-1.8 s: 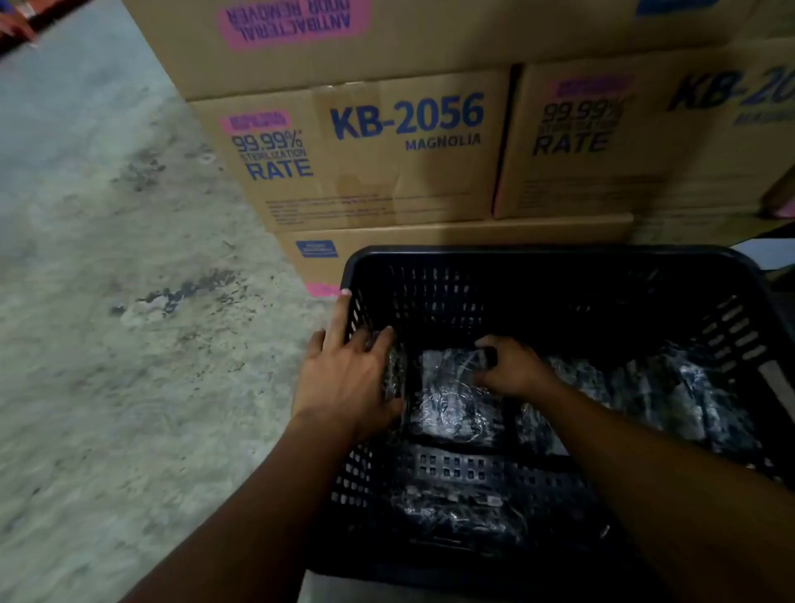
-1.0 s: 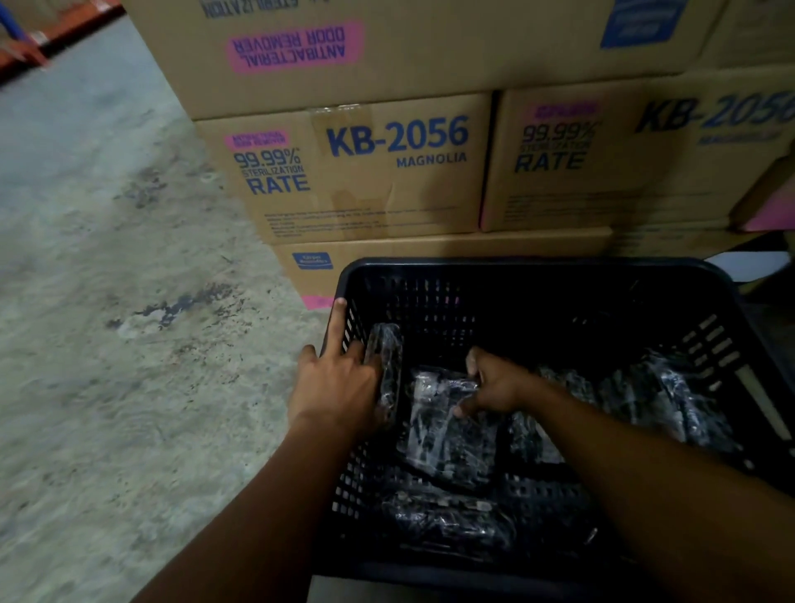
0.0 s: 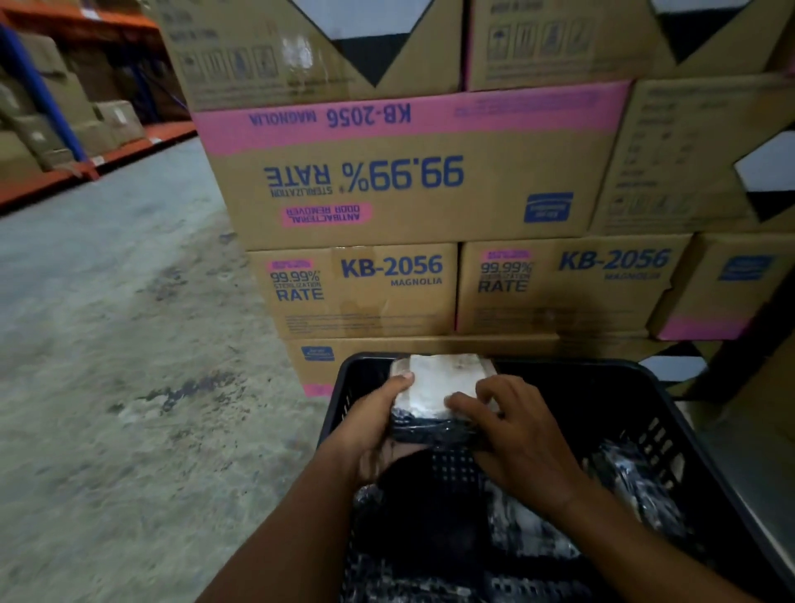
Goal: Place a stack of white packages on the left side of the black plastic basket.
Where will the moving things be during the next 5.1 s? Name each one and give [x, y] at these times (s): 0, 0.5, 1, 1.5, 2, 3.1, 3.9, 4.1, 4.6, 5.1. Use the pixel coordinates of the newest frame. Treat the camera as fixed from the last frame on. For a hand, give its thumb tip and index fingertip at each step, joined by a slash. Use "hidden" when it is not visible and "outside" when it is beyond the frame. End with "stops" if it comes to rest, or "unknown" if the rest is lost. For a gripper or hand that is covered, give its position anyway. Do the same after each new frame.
black-wrapped package with white label: [439, 398] [465, 444] [491, 477] [480, 467] [506, 465] [429, 500] [413, 529] stops
black-wrapped package with white label: [369, 500] [369, 500] [420, 483] [412, 479] [431, 462] [366, 408] [461, 415] [462, 435] [443, 464] [416, 456]
left hand: [416, 380]/[428, 391] [429, 427]/[431, 408] [436, 492]/[410, 454] [417, 494]/[390, 470] [429, 477]/[407, 441] [361, 385]/[347, 351] [437, 405]/[403, 386] [422, 403]/[397, 387] [354, 417]/[332, 388] [363, 428]/[338, 396]
right hand: [471, 442]/[456, 399] [477, 425]/[506, 387] [500, 461]/[520, 416] [492, 455]/[507, 417] [516, 449]/[533, 412] [450, 482]/[464, 447] [495, 393]/[494, 382] [488, 422]/[496, 414] [457, 465]/[482, 440] [449, 465]/[472, 453]

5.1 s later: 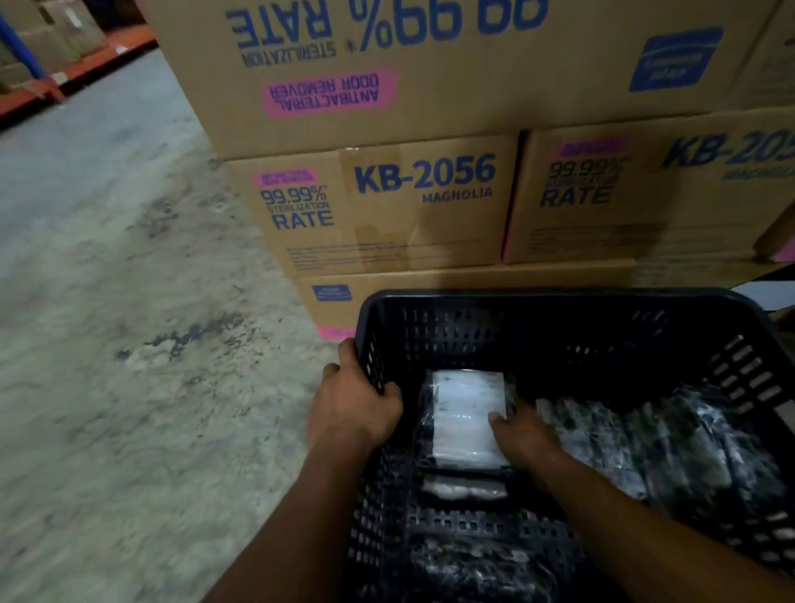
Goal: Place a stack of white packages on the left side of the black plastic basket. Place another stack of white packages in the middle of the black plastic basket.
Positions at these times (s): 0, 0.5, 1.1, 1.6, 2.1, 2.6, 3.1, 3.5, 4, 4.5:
black-wrapped package with white label: [466, 419] [447, 442] [547, 584] [547, 584] [547, 584] [547, 584] [547, 584] hidden hidden hidden
black-wrapped package with white label: [479, 568] [479, 568] [464, 545] [494, 513] [523, 431] [530, 450] [495, 432] [435, 412] [464, 428] [460, 425]
left hand: [393, 380]/[360, 343] [393, 384]/[359, 346] [413, 394]/[367, 317] [435, 379]/[411, 335] [491, 367]/[471, 350] [471, 387]/[455, 342] [377, 353]/[366, 328] [394, 380]/[381, 348] [442, 399]/[429, 357] [477, 412]/[443, 360]
right hand: [488, 411]/[512, 395] [469, 436]/[476, 404] [501, 570]/[480, 516] [505, 471]/[483, 424] [557, 373]/[537, 334] [544, 390]/[538, 332] [513, 404]/[525, 387] [456, 399]/[483, 383] [481, 403]/[497, 399] [516, 471]/[508, 430]

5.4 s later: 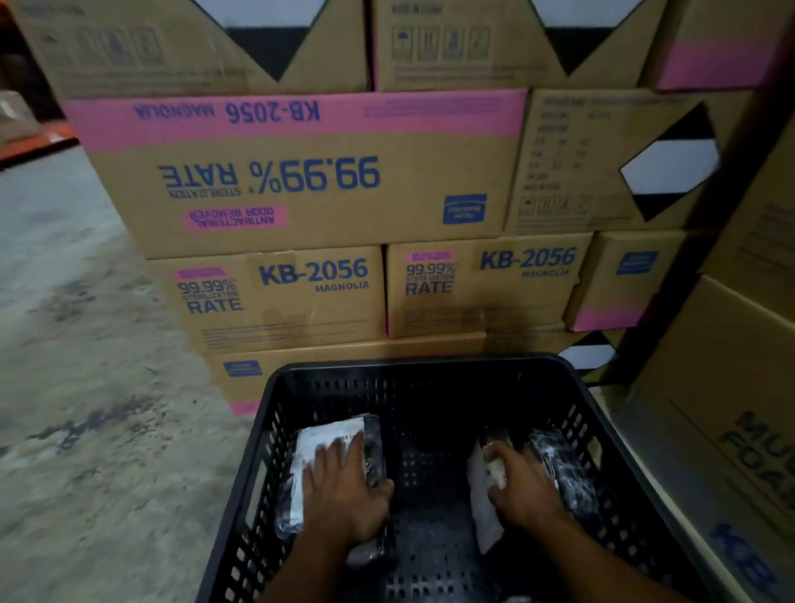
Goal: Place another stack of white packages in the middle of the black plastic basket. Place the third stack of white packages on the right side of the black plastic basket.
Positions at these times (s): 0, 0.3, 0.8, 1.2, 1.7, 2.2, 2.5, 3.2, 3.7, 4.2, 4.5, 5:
black-wrapped package with white label: [494, 495] [444, 480] [405, 491] [396, 451] [444, 439] [427, 471] [429, 484] [444, 525] stops
black-wrapped package with white label: [565, 475] [565, 475] [565, 475] [565, 475] [565, 475] [565, 475] [565, 475] [543, 498] [516, 472] [426, 419] [419, 429] [452, 432]
left hand: [389, 473]/[356, 426] [404, 437]/[369, 412] [393, 440]/[388, 412] [385, 433]/[363, 400] [367, 412]/[361, 414] [375, 485]/[346, 438] [374, 480]/[344, 435] [383, 461]/[354, 428] [388, 466]/[355, 427] [379, 373]/[410, 413] [379, 415]/[399, 395] [364, 415]/[362, 401]
right hand: [491, 491]/[486, 462] [487, 436]/[475, 410] [440, 409]/[438, 374] [442, 428]/[447, 408] [467, 410]/[463, 394] [460, 472]/[468, 454] [455, 500]/[464, 477] [534, 438]/[538, 422] [497, 467]/[511, 431] [434, 433]/[425, 385] [439, 374]/[440, 357] [472, 429]/[483, 391]

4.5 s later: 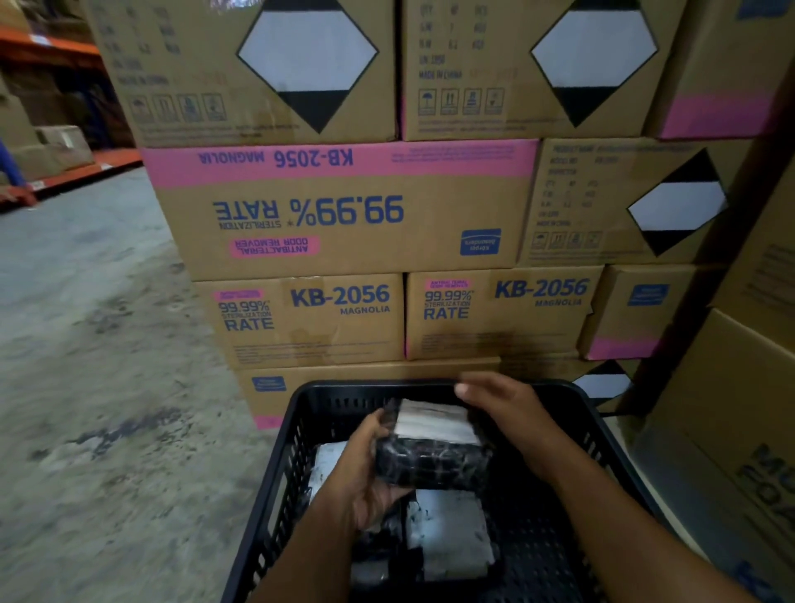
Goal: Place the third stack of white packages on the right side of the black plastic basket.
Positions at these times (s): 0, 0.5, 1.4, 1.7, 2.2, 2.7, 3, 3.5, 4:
black-wrapped package with white label: [434, 445] [465, 451] [445, 498] [446, 520] stops
black-wrapped package with white label: outside outside outside outside outside [518, 537] [468, 499] [474, 485] [449, 486]
left hand: [396, 433]/[415, 414] [381, 433]/[379, 419] [388, 498]/[364, 455] [394, 498]/[371, 459] [404, 502]/[377, 456] [433, 462]/[429, 457] [426, 454]/[412, 448] [382, 493]/[356, 456] [385, 497]/[357, 460]
right hand: [454, 395]/[455, 379] [485, 452]/[496, 415] [463, 503]/[480, 470] outside/[489, 586] [516, 599]/[510, 559] [504, 481]/[503, 454] [478, 449]/[482, 434] [490, 452]/[503, 429] [470, 454]/[483, 433]

